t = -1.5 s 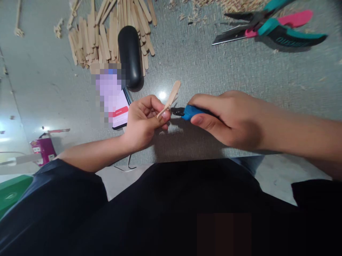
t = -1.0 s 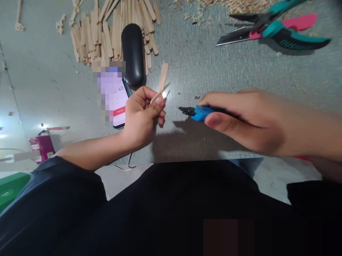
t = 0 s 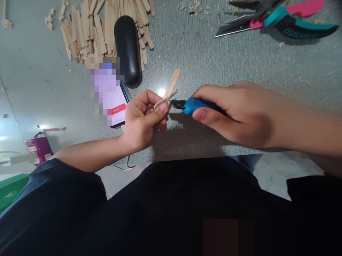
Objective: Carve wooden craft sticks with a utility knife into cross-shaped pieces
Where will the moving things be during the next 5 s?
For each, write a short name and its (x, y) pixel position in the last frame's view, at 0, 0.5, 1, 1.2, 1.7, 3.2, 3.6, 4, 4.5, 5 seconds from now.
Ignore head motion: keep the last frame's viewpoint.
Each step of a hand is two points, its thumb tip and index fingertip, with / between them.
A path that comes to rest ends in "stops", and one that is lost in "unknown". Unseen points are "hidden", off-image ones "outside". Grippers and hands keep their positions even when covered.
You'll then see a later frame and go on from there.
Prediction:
blue utility knife: (194, 106) (194, 106) (194, 105) (194, 105) (193, 104) (235, 60) (236, 31) (215, 50) (200, 83) (212, 82)
slotted wooden craft stick: (169, 90) (169, 91) (169, 90) (170, 90) (170, 90) (174, 109) (166, 88) (157, 85) (153, 83) (155, 85)
slotted wooden craft stick: (166, 100) (166, 99) (166, 100) (166, 99) (167, 100) (195, 76) (194, 65) stops
left hand: (178, 102)/(156, 111) (181, 102)/(156, 110) (181, 103)/(157, 111) (180, 102)/(156, 112) (183, 103)/(154, 112) (190, 126)/(163, 122) (180, 96)/(160, 105) (170, 84)/(156, 100) (163, 81)/(152, 100) (171, 84)/(165, 106)
right hand: (186, 110)/(195, 116) (186, 110)/(196, 117) (187, 109)/(198, 116) (188, 109)/(199, 116) (185, 105)/(200, 118) (214, 77)/(231, 79) (221, 70)/(217, 13) (212, 67)/(199, 13) (212, 106)/(181, 63) (202, 100)/(200, 91)

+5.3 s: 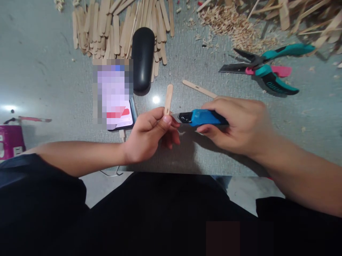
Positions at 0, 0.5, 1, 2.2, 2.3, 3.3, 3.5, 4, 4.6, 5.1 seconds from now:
blue utility knife: (203, 117) (201, 117) (202, 123) (199, 127) (199, 126) (202, 119) stops
slotted wooden craft stick: (168, 104) (169, 105) (174, 112) (176, 118) (176, 117) (175, 108) stops
left hand: (186, 111)/(174, 128) (188, 113)/(176, 128) (195, 123)/(176, 141) (201, 138)/(174, 147) (199, 135)/(173, 145) (189, 122)/(176, 139) (189, 121)/(175, 140) (189, 119)/(175, 139) (188, 115)/(175, 137) (190, 121)/(176, 137)
right hand: (193, 131)/(196, 119) (191, 128)/(193, 117) (197, 133)/(201, 126) (195, 138)/(198, 129) (195, 138)/(197, 128) (199, 125)/(206, 124) (196, 130)/(205, 125) (196, 127)/(204, 124) (196, 126)/(201, 121) (198, 124)/(206, 124)

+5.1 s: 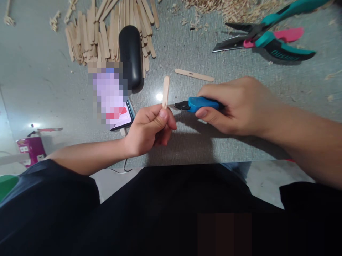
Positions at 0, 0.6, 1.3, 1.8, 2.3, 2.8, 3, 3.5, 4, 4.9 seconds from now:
blue utility knife: (198, 104) (199, 115) (198, 107) (199, 108) (195, 110) (195, 109) (195, 109) (195, 108) (197, 111) (208, 98)
slotted wooden craft stick: (166, 97) (171, 110) (168, 98) (165, 95) (165, 99) (166, 98) (165, 98) (165, 98) (167, 101) (161, 94)
left hand: (180, 109)/(172, 128) (186, 126)/(169, 146) (175, 106)/(167, 133) (175, 103)/(159, 126) (176, 111)/(159, 129) (177, 110)/(158, 129) (175, 109)/(158, 130) (175, 107)/(158, 128) (177, 112)/(159, 134) (171, 100)/(155, 125)
right hand: (192, 110)/(205, 110) (196, 126)/(209, 120) (192, 116)/(212, 115) (192, 118)/(211, 121) (188, 122)/(199, 114) (186, 122)/(198, 113) (188, 121)/(201, 113) (185, 120)/(200, 113) (184, 122)/(198, 115) (190, 116)/(202, 100)

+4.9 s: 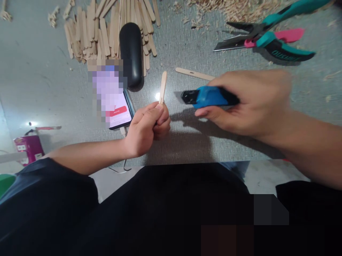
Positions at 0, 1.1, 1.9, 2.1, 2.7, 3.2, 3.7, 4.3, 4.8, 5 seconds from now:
blue utility knife: (208, 97) (205, 98) (199, 107) (200, 110) (200, 118) (198, 118) (199, 109) (198, 110) (200, 116) (200, 117)
slotted wooden craft stick: (162, 92) (166, 94) (168, 96) (171, 100) (175, 111) (173, 109) (166, 98) (167, 98) (175, 106) (175, 107)
left hand: (172, 98)/(156, 124) (178, 103)/(160, 125) (179, 105)/(159, 129) (174, 107)/(160, 135) (173, 122)/(160, 142) (176, 120)/(160, 141) (172, 113)/(158, 135) (174, 112)/(156, 133) (178, 122)/(160, 141) (179, 124)/(160, 140)
right hand: (191, 115)/(202, 99) (185, 112)/(197, 97) (189, 117)/(213, 113) (192, 126)/(213, 119) (195, 133)/(214, 126) (190, 132)/(202, 123) (183, 127)/(202, 106) (188, 123)/(212, 113) (193, 132)/(213, 123) (193, 132)/(212, 123)

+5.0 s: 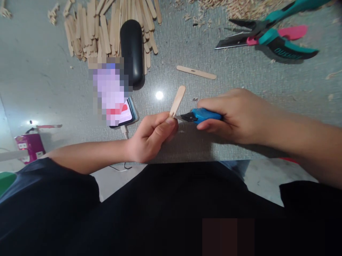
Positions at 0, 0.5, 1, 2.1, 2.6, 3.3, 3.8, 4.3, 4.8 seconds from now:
blue utility knife: (201, 115) (202, 108) (204, 103) (202, 106) (203, 109) (198, 113) (203, 108) (202, 108) (200, 112)
slotted wooden craft stick: (176, 105) (172, 96) (169, 94) (171, 96) (176, 100) (178, 99) (172, 94) (173, 96) (173, 100)
left hand: (180, 122)/(161, 139) (178, 115)/(161, 135) (177, 106)/(159, 129) (180, 111)/(158, 132) (178, 107)/(161, 134) (186, 115)/(163, 136) (177, 103)/(161, 129) (181, 107)/(161, 131) (185, 116)/(160, 134)
right hand: (194, 130)/(213, 122) (185, 125)/(205, 109) (193, 120)/(211, 109) (195, 119)/(221, 112) (195, 122)/(218, 117) (191, 124)/(216, 128) (195, 114)/(220, 122) (194, 122)/(219, 122) (191, 125)/(213, 121)

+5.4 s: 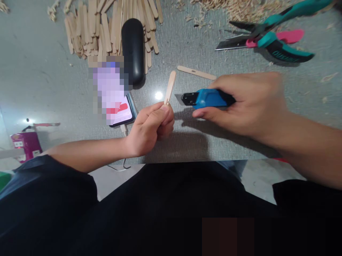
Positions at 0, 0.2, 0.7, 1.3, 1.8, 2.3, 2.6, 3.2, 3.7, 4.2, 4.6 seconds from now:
blue utility knife: (207, 98) (202, 106) (205, 110) (204, 113) (205, 113) (202, 116) (203, 113) (202, 120) (204, 121) (202, 122) (202, 116)
slotted wooden craft stick: (169, 92) (170, 92) (178, 100) (180, 103) (182, 103) (183, 104) (178, 102) (180, 110) (181, 113) (186, 116) (186, 105)
left hand: (181, 105)/(159, 126) (180, 104)/(159, 126) (176, 113)/(164, 135) (178, 119)/(167, 139) (184, 120)/(166, 139) (178, 122)/(165, 141) (184, 119)/(159, 136) (193, 128)/(157, 139) (189, 134)/(158, 142) (195, 134)/(161, 141) (184, 122)/(164, 138)
right hand: (187, 114)/(212, 104) (189, 118)/(221, 112) (196, 121)/(223, 118) (197, 127)/(221, 121) (197, 129)/(221, 120) (194, 131)/(218, 125) (196, 126)/(219, 123) (194, 137)/(219, 128) (195, 140)/(216, 128) (194, 140)/(216, 129) (197, 134)/(216, 126)

